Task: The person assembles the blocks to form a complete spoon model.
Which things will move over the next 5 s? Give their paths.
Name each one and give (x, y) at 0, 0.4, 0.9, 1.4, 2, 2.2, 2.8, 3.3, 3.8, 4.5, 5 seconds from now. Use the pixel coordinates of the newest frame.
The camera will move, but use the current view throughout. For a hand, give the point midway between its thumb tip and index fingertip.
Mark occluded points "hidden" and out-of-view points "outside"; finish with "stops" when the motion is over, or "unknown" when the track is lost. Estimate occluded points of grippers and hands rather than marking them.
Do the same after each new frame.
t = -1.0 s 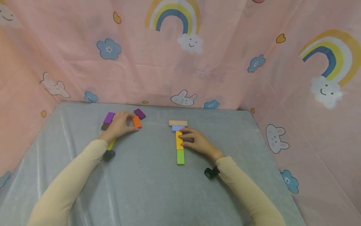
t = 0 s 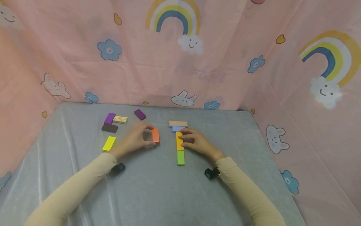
red-orange block: (156, 135) (169, 152) (180, 170) (182, 173) stops
left hand: (160, 136) (174, 152) (185, 170) (186, 174) stops

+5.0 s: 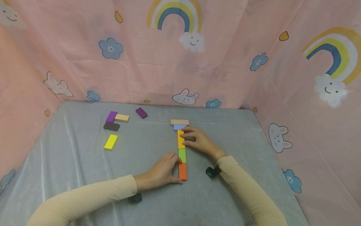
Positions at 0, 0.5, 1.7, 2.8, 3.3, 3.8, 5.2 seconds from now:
left hand: (187, 172) (187, 173) (163, 141) (133, 116) (128, 117) stops

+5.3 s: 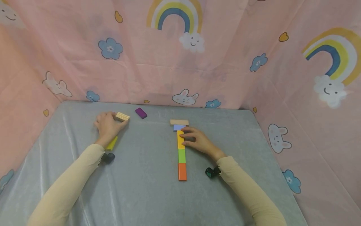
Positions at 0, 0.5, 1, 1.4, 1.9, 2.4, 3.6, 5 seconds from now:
striped wooden block: (122, 116) (127, 113) (139, 112) (148, 112) (160, 113) (167, 113) (169, 115) (170, 114)
left hand: (128, 118) (133, 115) (144, 114) (153, 114) (165, 114) (171, 114) stops

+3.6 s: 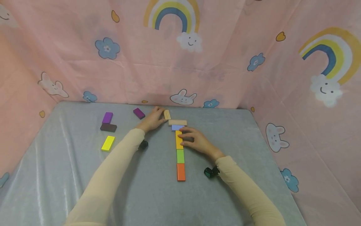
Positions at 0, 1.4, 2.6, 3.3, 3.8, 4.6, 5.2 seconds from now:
left hand: (171, 114) (172, 115) (164, 114) (140, 110) (141, 110) stops

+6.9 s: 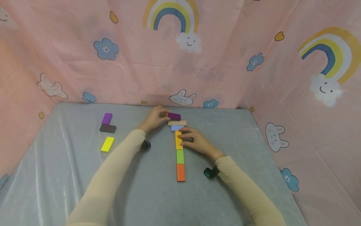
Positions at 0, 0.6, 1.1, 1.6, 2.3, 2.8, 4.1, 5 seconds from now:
left hand: (175, 116) (177, 116) (177, 116) (178, 116) (177, 117) (177, 117) (173, 115) (130, 115)

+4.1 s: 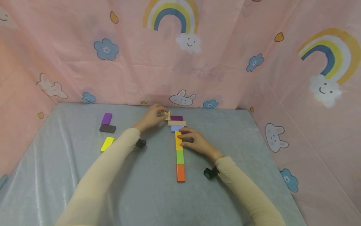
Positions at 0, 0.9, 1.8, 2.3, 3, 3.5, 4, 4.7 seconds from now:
bright violet block: (107, 119) (107, 119) (107, 119) (107, 118) (106, 118) (106, 117) (108, 117) (122, 113)
left hand: (173, 115) (130, 115) (111, 118) (113, 119) (113, 119) (112, 121) (113, 118) (125, 116)

